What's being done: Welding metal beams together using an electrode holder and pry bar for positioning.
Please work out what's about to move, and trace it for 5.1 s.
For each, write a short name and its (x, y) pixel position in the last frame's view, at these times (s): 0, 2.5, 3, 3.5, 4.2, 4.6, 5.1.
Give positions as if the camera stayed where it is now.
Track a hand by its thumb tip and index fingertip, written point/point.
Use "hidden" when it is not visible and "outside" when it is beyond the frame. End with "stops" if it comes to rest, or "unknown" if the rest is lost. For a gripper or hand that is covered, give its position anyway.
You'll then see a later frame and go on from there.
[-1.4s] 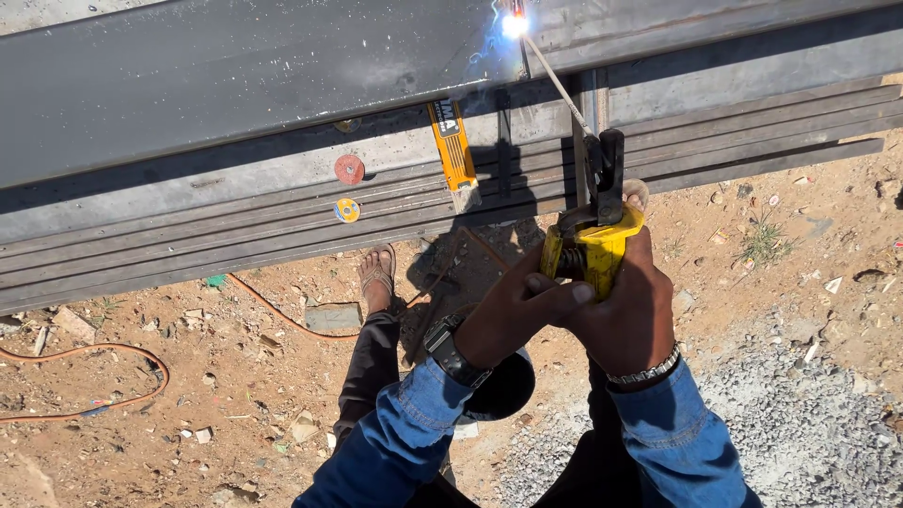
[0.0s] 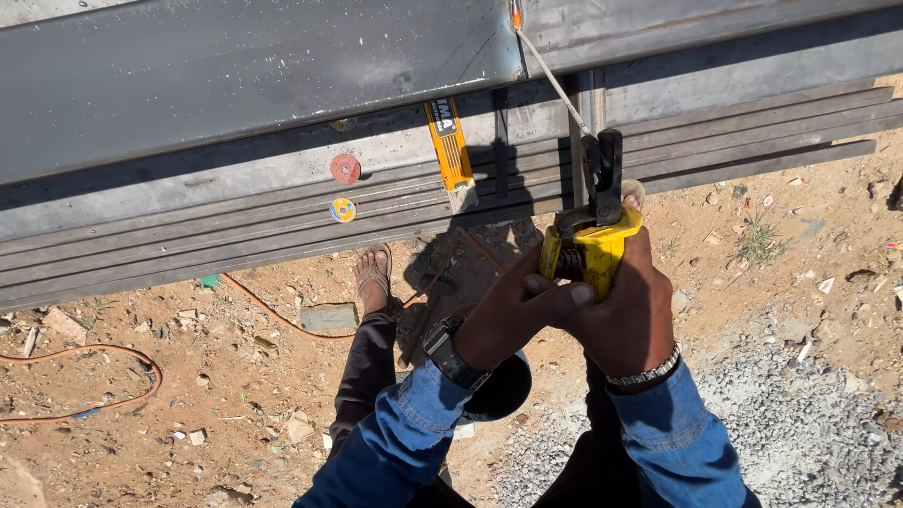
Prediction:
yellow electrode holder with welding rod: (600, 234) hidden hidden hidden (584, 238) (578, 238) (591, 243)
left hand: (581, 291)/(589, 240) (294, 394)/(310, 397) (314, 388)/(328, 389) (344, 326)/(347, 333) (547, 266)/(557, 265) (564, 265)/(567, 260) (570, 272)/(575, 256)

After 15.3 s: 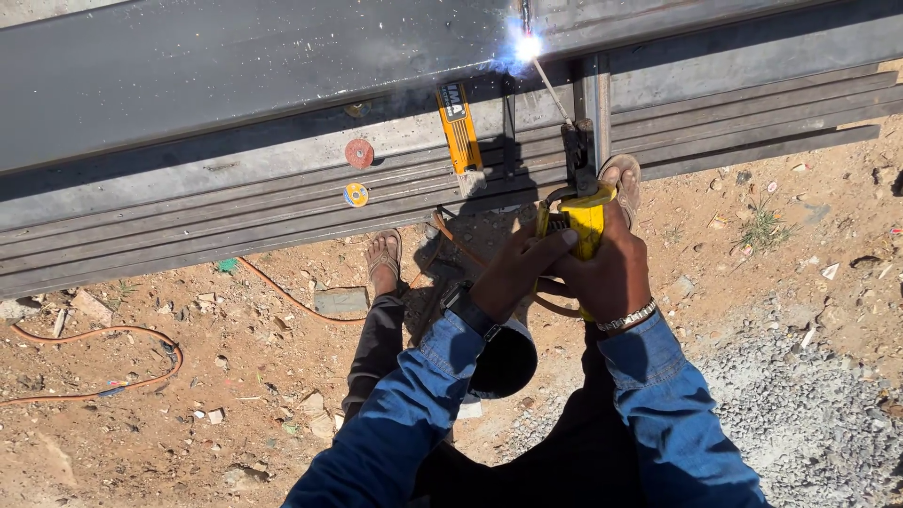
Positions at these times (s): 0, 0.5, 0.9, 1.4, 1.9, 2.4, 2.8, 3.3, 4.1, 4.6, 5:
yellow electrode holder with welding rod: (581, 209) (581, 209) (582, 210) (514, 232) (364, 189) (243, 41) (196, 58) (232, 61) outside (284, 3) (287, 14)
L-shaped metal pry bar: (509, 124) (509, 124) (509, 124) (509, 124) (509, 124) (509, 124) (537, 153) (558, 175) outside outside (752, 34)
left hand: (564, 236)/(579, 237) (564, 236)/(579, 238) (565, 237)/(580, 233) (502, 298)/(524, 258) (374, 258)/(374, 209) (270, 104)/(223, 49) (237, 132)/(177, 66) (260, 123)/(210, 67) (305, 80)/(267, 55) (314, 87)/(275, 59) (317, 91)/(284, 82)
right hand: (550, 241)/(576, 198) (551, 238)/(576, 204) (552, 240)/(575, 200) (504, 270)/(519, 227) (453, 266)/(448, 215) (539, 231)/(542, 222) (527, 188)/(547, 184) (547, 260)/(551, 260) (605, 130)/(605, 139) (600, 112)/(602, 124) (600, 127)/(604, 137)

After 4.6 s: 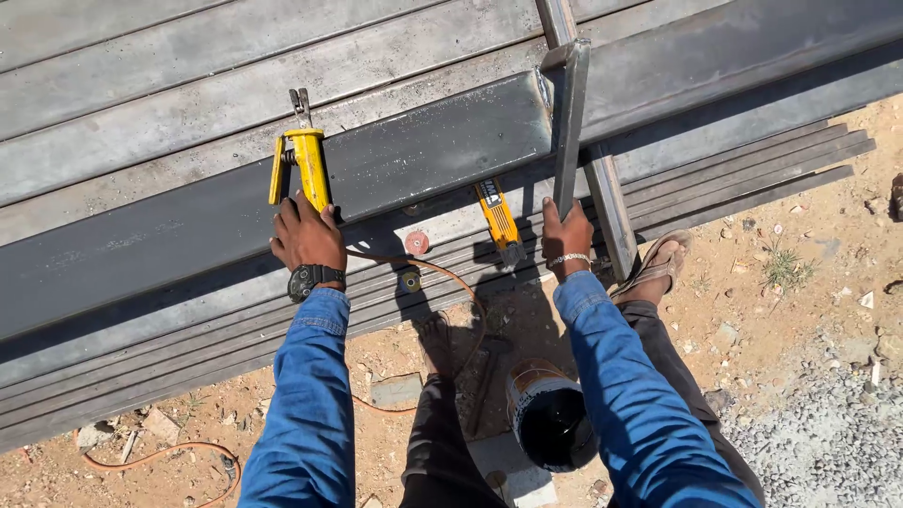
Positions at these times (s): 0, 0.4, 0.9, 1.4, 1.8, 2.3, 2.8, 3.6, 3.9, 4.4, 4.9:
L-shaped metal pry bar: (570, 130) (580, 163) (597, 179) (617, 168) (617, 166) (595, 203) (567, 199) (561, 221) (577, 236) (562, 239) (584, 241)
left hand: (328, 209)/(298, 193) (330, 212)/(304, 208) stops
right hand: (552, 199)/(558, 207) (554, 210)/(561, 216) (554, 228)/(560, 235) (565, 222)/(566, 232) (563, 221)/(567, 228) (554, 241)/(559, 248) (552, 239)/(557, 246) (554, 255)/(558, 261) (558, 261)/(563, 267) (557, 269)/(561, 277) (566, 275)/(569, 287)

